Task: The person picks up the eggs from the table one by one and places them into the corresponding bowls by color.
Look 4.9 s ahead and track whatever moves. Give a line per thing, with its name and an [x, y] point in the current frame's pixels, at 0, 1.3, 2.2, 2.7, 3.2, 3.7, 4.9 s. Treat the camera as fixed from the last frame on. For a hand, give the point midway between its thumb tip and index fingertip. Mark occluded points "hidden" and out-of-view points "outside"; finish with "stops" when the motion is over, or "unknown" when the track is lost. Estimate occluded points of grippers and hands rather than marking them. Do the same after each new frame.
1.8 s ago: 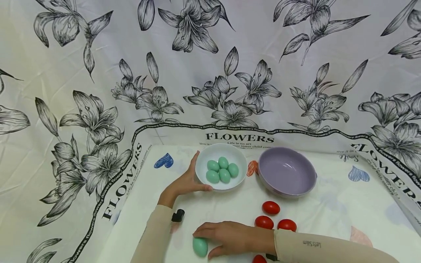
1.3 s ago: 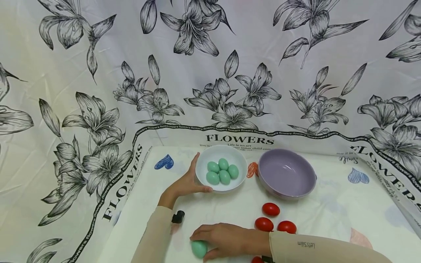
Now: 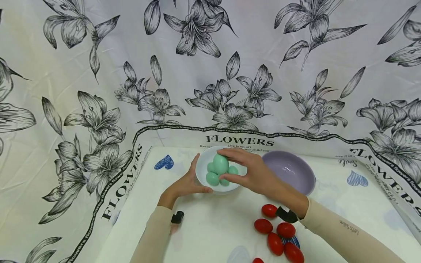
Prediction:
mint green egg: [220, 164] [228, 159] [226, 164] [224, 167] stops
right hand: [215, 167] [222, 159] [219, 166] [218, 170] [219, 165] [252, 146] [301, 178]

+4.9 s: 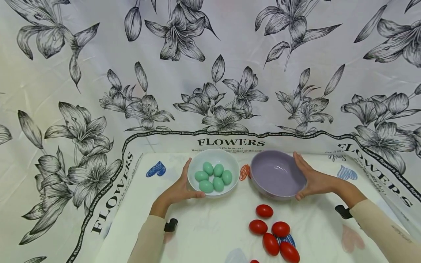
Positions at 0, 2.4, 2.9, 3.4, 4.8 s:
red egg: [255, 262] hidden [253, 237] [257, 184] [269, 167]

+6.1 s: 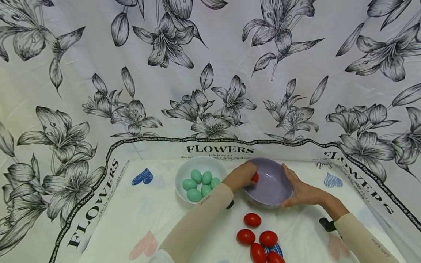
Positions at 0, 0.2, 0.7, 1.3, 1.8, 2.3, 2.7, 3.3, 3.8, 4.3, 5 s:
red egg: [255, 178] [256, 178] [262, 187] stops
red egg: [252, 220] [252, 220] [252, 220] [252, 220] [252, 220] [251, 221] [252, 220] [262, 205] [261, 189] [262, 182] [261, 185]
left hand: [251, 182] [254, 182] [260, 202] [248, 224] [249, 228] [249, 228] [251, 227] [260, 210] [260, 194] [262, 186] [261, 191]

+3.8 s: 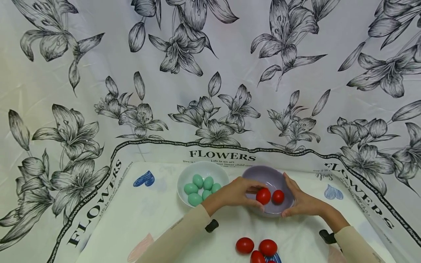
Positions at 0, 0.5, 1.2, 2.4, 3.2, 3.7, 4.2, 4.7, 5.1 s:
left hand: [262, 200] [264, 193] [263, 198] [258, 198] [262, 195] [249, 238] [248, 251] [244, 253] [242, 249]

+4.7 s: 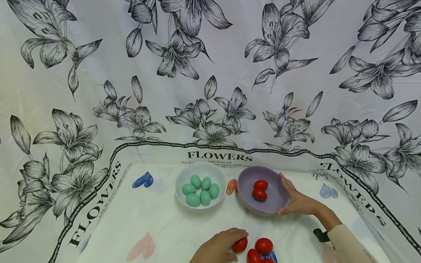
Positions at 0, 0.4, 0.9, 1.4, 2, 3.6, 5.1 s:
red egg: [239, 244] [238, 242] [237, 225] [243, 202] [247, 190] [265, 198] [261, 199]
left hand: [240, 251] [239, 248] [237, 229] [243, 205] [247, 193] [263, 204] [259, 204]

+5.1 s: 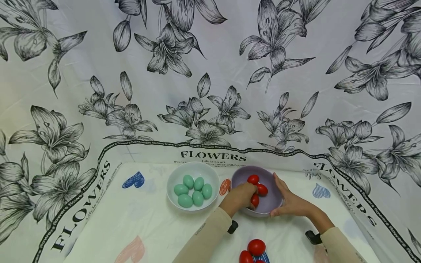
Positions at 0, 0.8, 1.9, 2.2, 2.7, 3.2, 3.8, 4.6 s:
red egg: [257, 247] [257, 247] [257, 247] [257, 250] [260, 251] [262, 253] [264, 243] [251, 188]
left hand: [252, 205] [264, 208] [261, 243] [260, 251] [260, 256] [262, 257] [263, 245] [248, 189]

